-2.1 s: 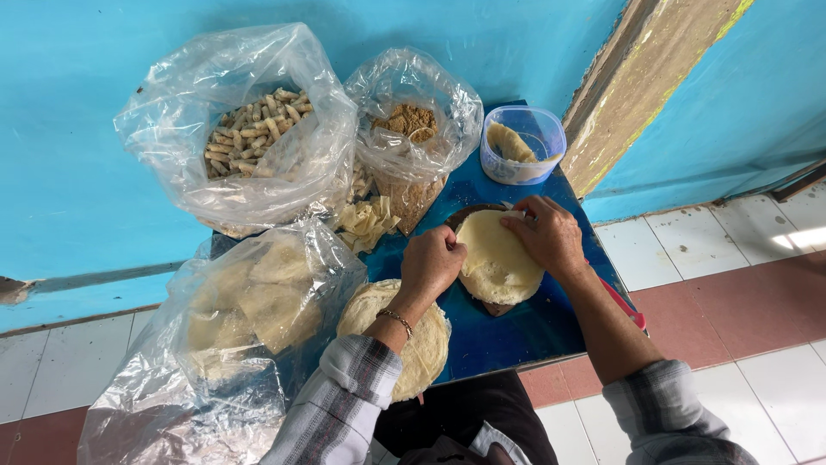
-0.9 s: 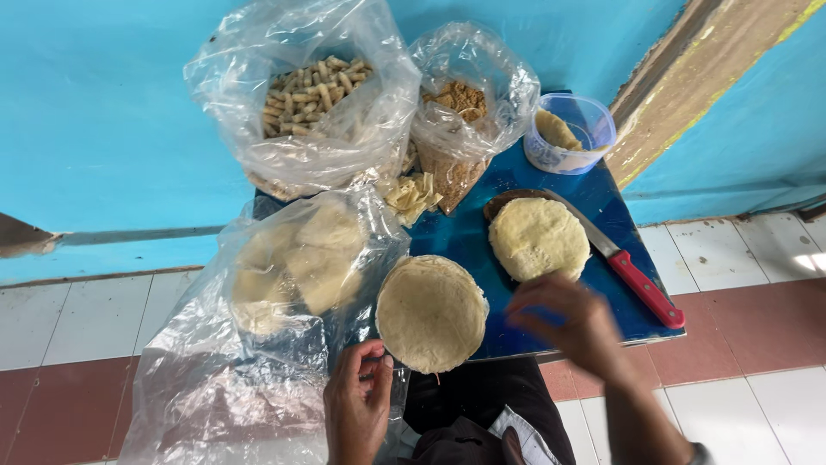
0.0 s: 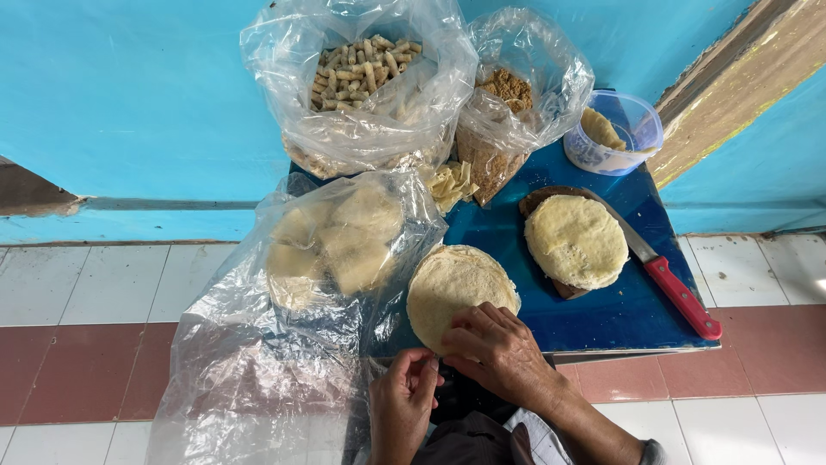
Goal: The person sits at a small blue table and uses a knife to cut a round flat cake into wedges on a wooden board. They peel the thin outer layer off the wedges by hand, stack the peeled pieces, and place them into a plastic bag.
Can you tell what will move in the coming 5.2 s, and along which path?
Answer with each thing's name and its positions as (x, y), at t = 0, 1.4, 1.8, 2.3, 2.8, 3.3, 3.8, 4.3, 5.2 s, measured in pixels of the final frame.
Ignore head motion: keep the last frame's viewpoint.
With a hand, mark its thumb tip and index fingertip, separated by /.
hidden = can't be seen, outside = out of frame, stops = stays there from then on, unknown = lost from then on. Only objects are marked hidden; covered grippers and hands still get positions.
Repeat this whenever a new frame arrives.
thin round pastry sheet: (461, 294) (458, 291) (456, 295) (460, 289) (537, 304) (623, 226) (569, 242) (566, 245) (577, 243)
left hand: (436, 362)/(434, 359) (427, 332)/(428, 324) (419, 301)/(420, 286) (438, 297)/(431, 274) (511, 301)/(523, 238) (600, 223)/(600, 213) (557, 216)/(551, 208) (543, 220)/(541, 205) (420, 354)/(418, 338)
right hand: (451, 359)/(452, 342) (444, 346)/(450, 323) (450, 318)/(459, 305) (474, 276)/(483, 264) (547, 283)/(555, 273) (647, 207)/(641, 198) (584, 216)/(587, 209) (587, 223)/(594, 215) (450, 356)/(452, 338)

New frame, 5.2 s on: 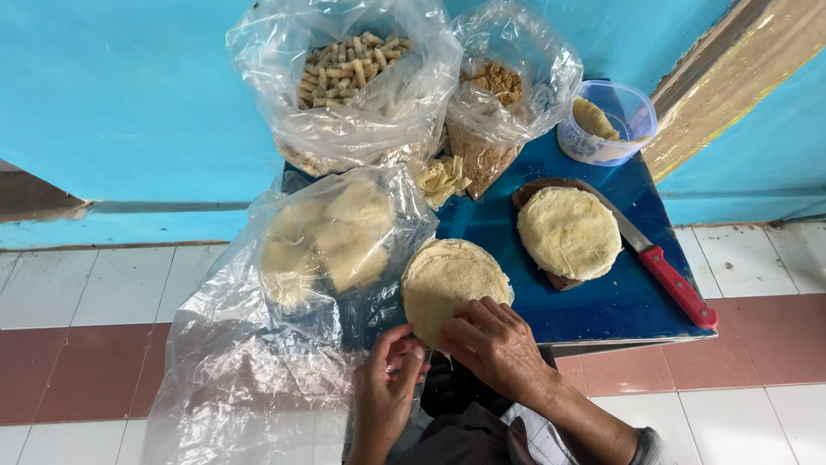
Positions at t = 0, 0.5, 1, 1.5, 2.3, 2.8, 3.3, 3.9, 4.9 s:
thin round pastry sheet: (454, 288) (454, 288) (455, 288) (458, 290) (454, 290) (455, 294) (457, 302) (462, 312) (457, 305)
left hand: (417, 347)/(414, 332) (429, 341)/(413, 321) (433, 339)/(413, 314) (436, 341)/(415, 313) (416, 309)/(391, 280) (431, 270)/(427, 261) (444, 299)/(447, 295) (443, 306)/(445, 303) (437, 269)/(442, 260)
right hand: (446, 349)/(447, 331) (442, 355)/(450, 329) (447, 336)/(453, 327) (448, 331)/(452, 328) (449, 313)/(442, 301) (454, 288)/(452, 269) (448, 312)/(461, 302) (478, 300)/(469, 298) (488, 289)/(490, 262)

